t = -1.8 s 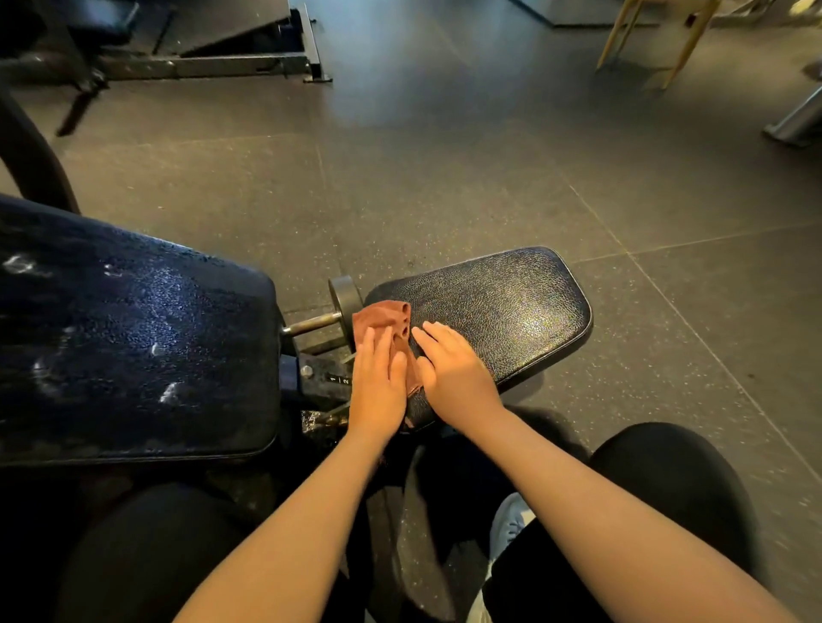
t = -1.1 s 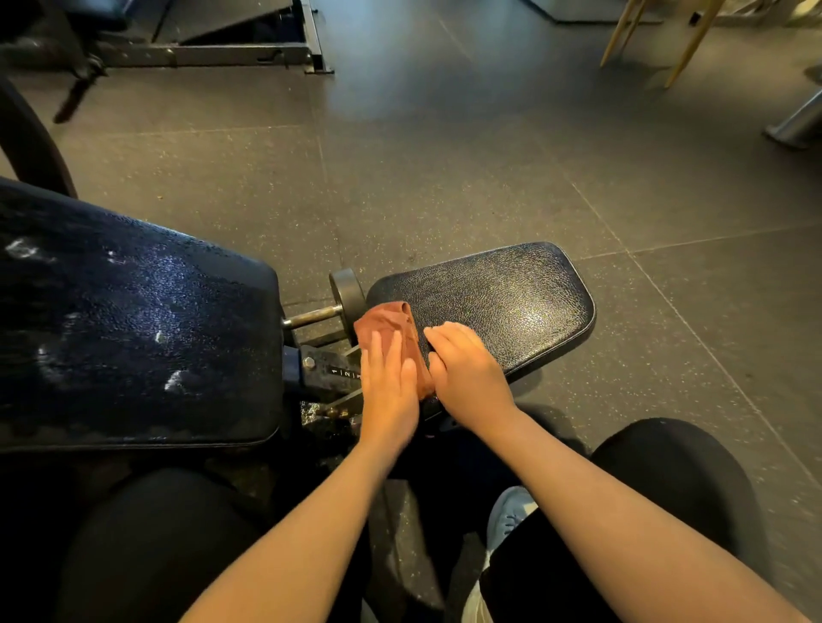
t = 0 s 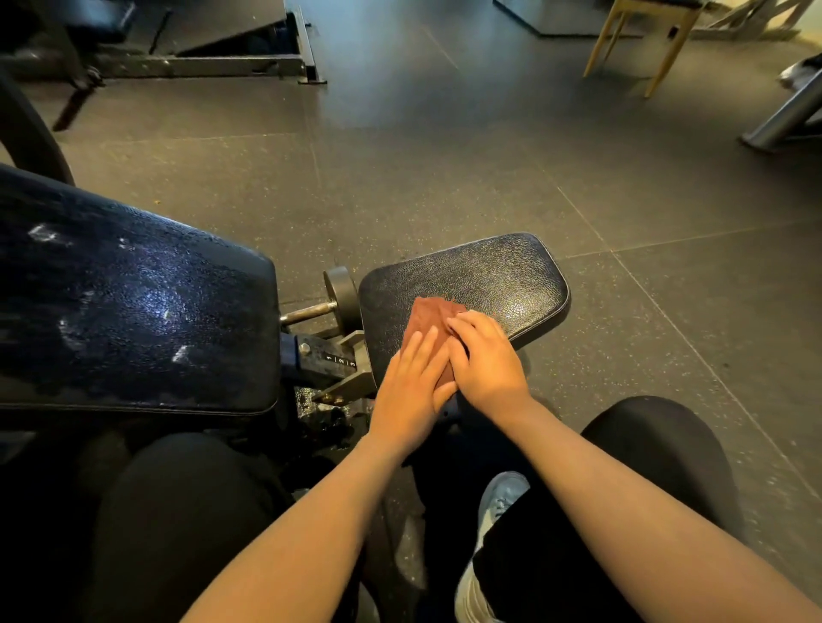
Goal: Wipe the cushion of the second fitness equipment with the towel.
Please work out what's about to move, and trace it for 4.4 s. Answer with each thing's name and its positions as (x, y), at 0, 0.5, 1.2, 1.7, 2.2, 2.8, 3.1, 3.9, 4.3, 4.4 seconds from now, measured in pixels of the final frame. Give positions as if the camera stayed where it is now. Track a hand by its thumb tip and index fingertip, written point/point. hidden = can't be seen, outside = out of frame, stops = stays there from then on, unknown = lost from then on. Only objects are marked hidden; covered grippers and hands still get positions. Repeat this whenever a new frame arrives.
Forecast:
reddish-brown towel: (432, 328) (405, 338) (469, 308) (464, 292) (447, 278) (419, 272) (408, 269) (415, 281) (452, 284) (484, 272)
left hand: (453, 385)/(446, 346) (422, 367)/(413, 335) (399, 349)/(397, 332) (399, 335)/(397, 325) (387, 318)/(384, 308) (370, 303)/(374, 294) (364, 301)/(370, 294) (379, 314)/(381, 307) (422, 323)/(419, 304) (431, 324)/(427, 301)
right hand: (455, 341)/(452, 329) (455, 347)/(452, 334) (461, 329)/(463, 298) (448, 307)/(450, 276) (434, 287)/(439, 257) (391, 288)/(392, 261) (389, 284)/(386, 261) (400, 307)/(397, 286) (440, 305)/(438, 279) (470, 292)/(478, 261)

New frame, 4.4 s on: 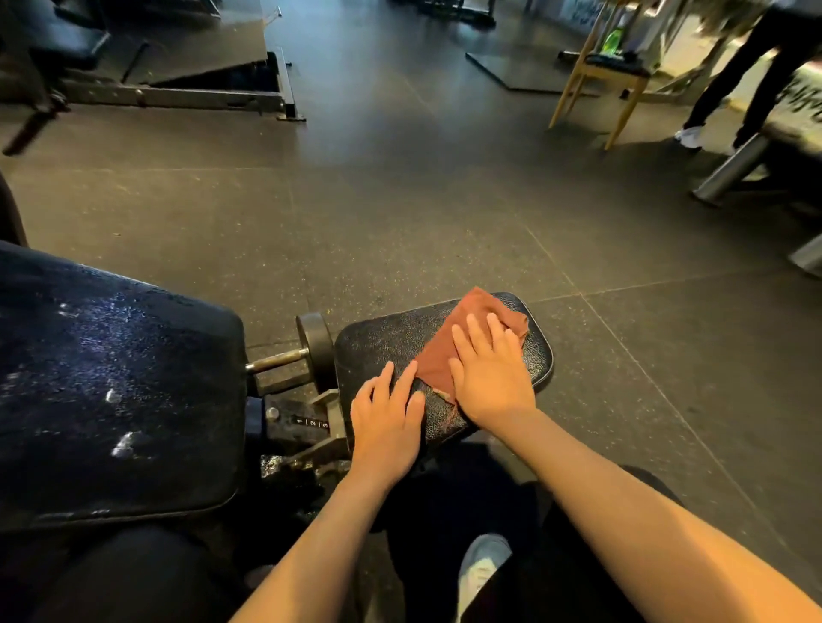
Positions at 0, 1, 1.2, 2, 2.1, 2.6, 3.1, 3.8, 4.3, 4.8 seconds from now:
reddish-brown towel: (469, 334) (453, 312) (421, 319) (361, 352) (355, 350) (349, 365) (351, 339) (360, 408) (371, 422) (389, 430)
left hand: (414, 391)/(409, 363) (406, 342)/(411, 342) (377, 349)/(389, 351) (336, 374)/(342, 355) (362, 375)/(366, 355) (357, 394)/(356, 369) (361, 357)/(363, 334) (376, 430)/(374, 402) (398, 445)/(409, 419) (366, 431)/(364, 411)
right hand: (454, 356)/(462, 322) (434, 316)/(435, 297) (401, 326)/(398, 309) (347, 388)/(338, 382) (379, 375)/(368, 365) (381, 362)/(376, 347) (377, 366)/(371, 348) (395, 419)/(391, 410) (411, 420)/(404, 408) (414, 424)/(401, 413)

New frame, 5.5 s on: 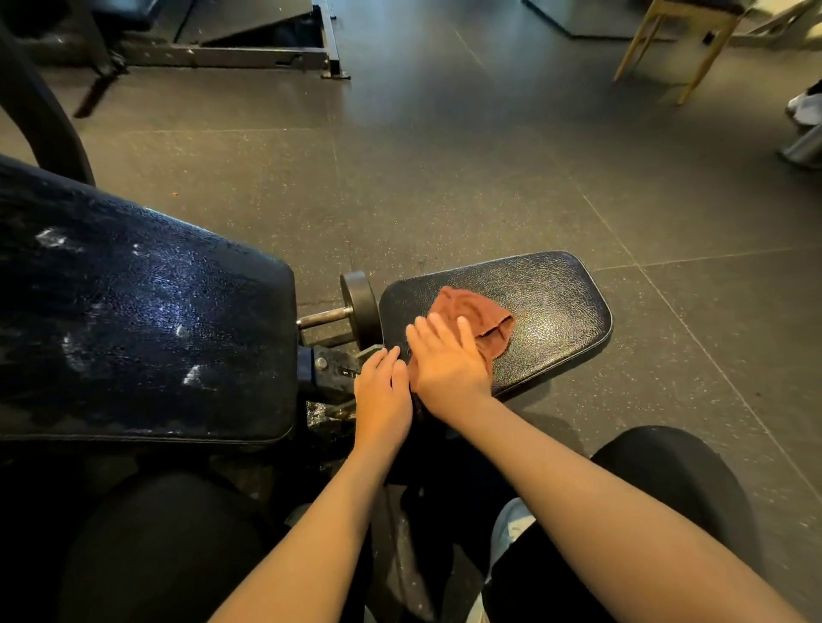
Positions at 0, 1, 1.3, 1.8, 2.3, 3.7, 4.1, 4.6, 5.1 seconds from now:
reddish-brown towel: (466, 329) (459, 335) (479, 339) (488, 346) (415, 331) (431, 336) (488, 343) (532, 341) (593, 324)
left hand: (395, 361)/(396, 347) (423, 360)/(416, 336) (406, 386)/(404, 365) (401, 405)/(401, 385) (380, 380)/(395, 362) (392, 393)/(406, 388) (413, 405)/(400, 382) (483, 393)/(473, 362) (549, 357)/(550, 340)
right hand: (414, 356)/(411, 322) (448, 359)/(441, 334) (449, 368)/(456, 335) (467, 368)/(468, 333) (389, 369)/(390, 340) (413, 380)/(416, 347) (472, 367)/(475, 334) (515, 371)/(515, 339) (582, 343)/(582, 317)

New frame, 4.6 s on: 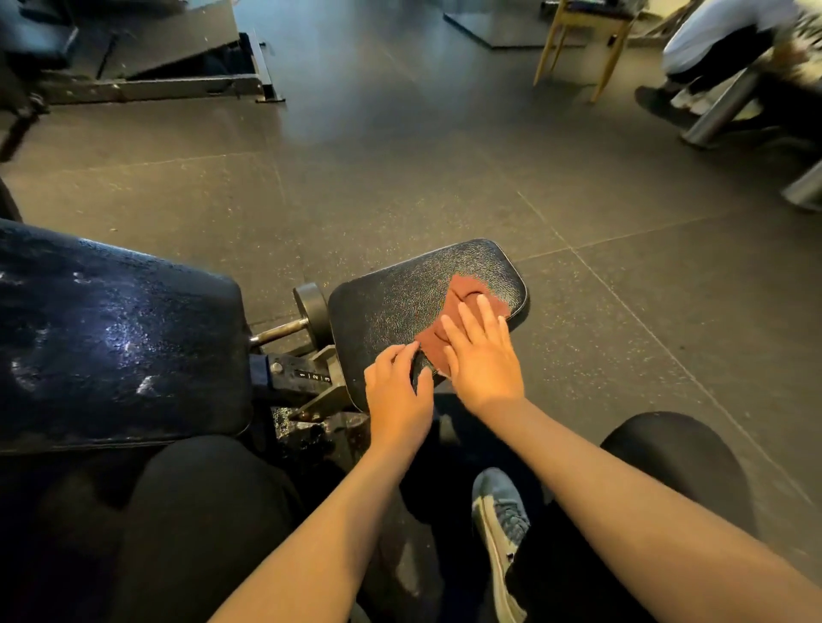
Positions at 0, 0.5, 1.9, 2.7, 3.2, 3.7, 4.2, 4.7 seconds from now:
reddish-brown towel: (462, 319) (511, 296) (409, 386) (267, 347) (219, 336) (237, 340) (227, 322) (220, 303)
left hand: (424, 369)/(414, 344) (475, 329)/(477, 315) (369, 389)/(377, 374) (265, 370)/(274, 348) (208, 356)/(216, 351) (198, 360)/(196, 334) (201, 363)/(192, 336) (186, 330)/(182, 312)
right hand: (450, 346)/(449, 319) (502, 313)/(502, 292) (401, 385)/(406, 363) (288, 343)/(260, 324) (246, 333)/(231, 316) (233, 353)/(218, 341) (230, 332)/(212, 316) (220, 305)/(199, 288)

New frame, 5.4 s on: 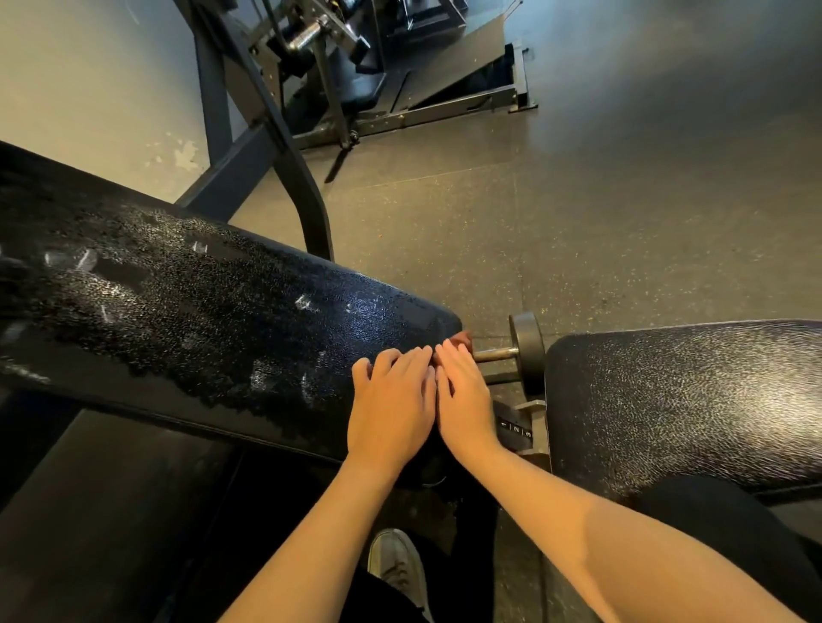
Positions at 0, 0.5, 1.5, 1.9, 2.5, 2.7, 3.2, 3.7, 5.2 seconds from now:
reddish-brown towel: (457, 346) (459, 358) (443, 340) (452, 347) (449, 349) (444, 369) (439, 408) (433, 435) (387, 437)
left hand: (426, 371)/(425, 349) (427, 388)/(429, 372) (416, 381)/(419, 360) (421, 381)/(415, 359) (421, 386)/(419, 365) (411, 422)/(413, 390) (386, 465)/(375, 430) (379, 472)/(373, 435) (409, 473)/(408, 448)
right hand: (443, 368)/(442, 343) (439, 386)/(437, 358) (432, 360)/(421, 339) (435, 371)/(426, 346) (437, 371)/(425, 346) (444, 385)/(435, 357) (445, 414)/(439, 381) (442, 434)/(433, 411) (425, 436)/(409, 422)

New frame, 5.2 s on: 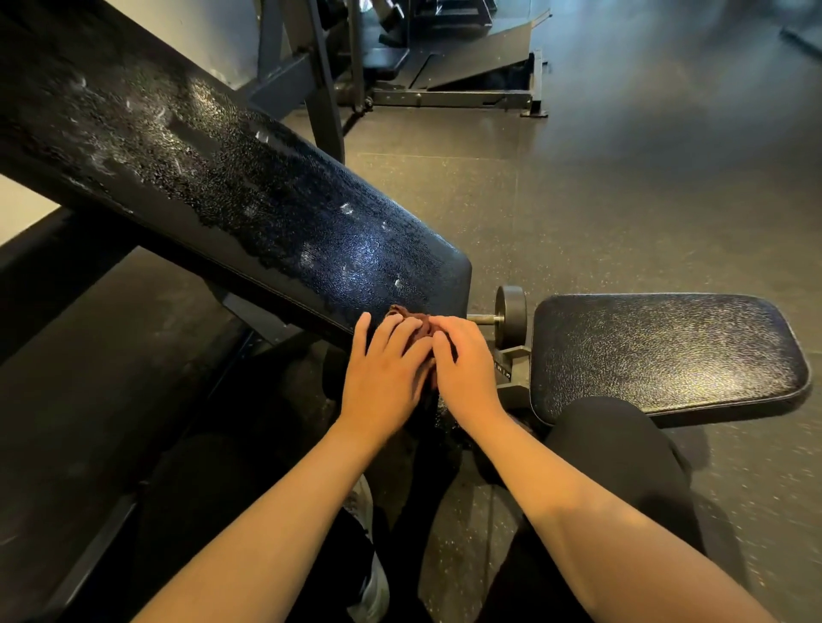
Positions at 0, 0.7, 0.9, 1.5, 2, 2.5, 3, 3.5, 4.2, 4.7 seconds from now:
reddish-brown towel: (410, 329) (374, 310) (382, 315) (366, 322) (388, 332) (394, 336) (395, 336) (422, 340) (405, 338) (429, 346)
left hand: (425, 358)/(426, 341) (371, 342)/(384, 314) (389, 349)/(399, 324) (367, 357)/(380, 333) (382, 362)/(398, 341) (376, 341)/(375, 305) (378, 342)/(384, 319) (422, 381)/(433, 348) (394, 366)/(406, 337) (433, 389)/(442, 351)
right hand: (443, 333)/(429, 321) (442, 338)/(433, 322) (439, 334)/(432, 317) (434, 333)/(423, 321) (430, 344)/(419, 333) (428, 339)/(418, 335) (425, 338)/(416, 324) (442, 339)/(429, 330) (432, 340)/(420, 332) (452, 343)/(441, 336)

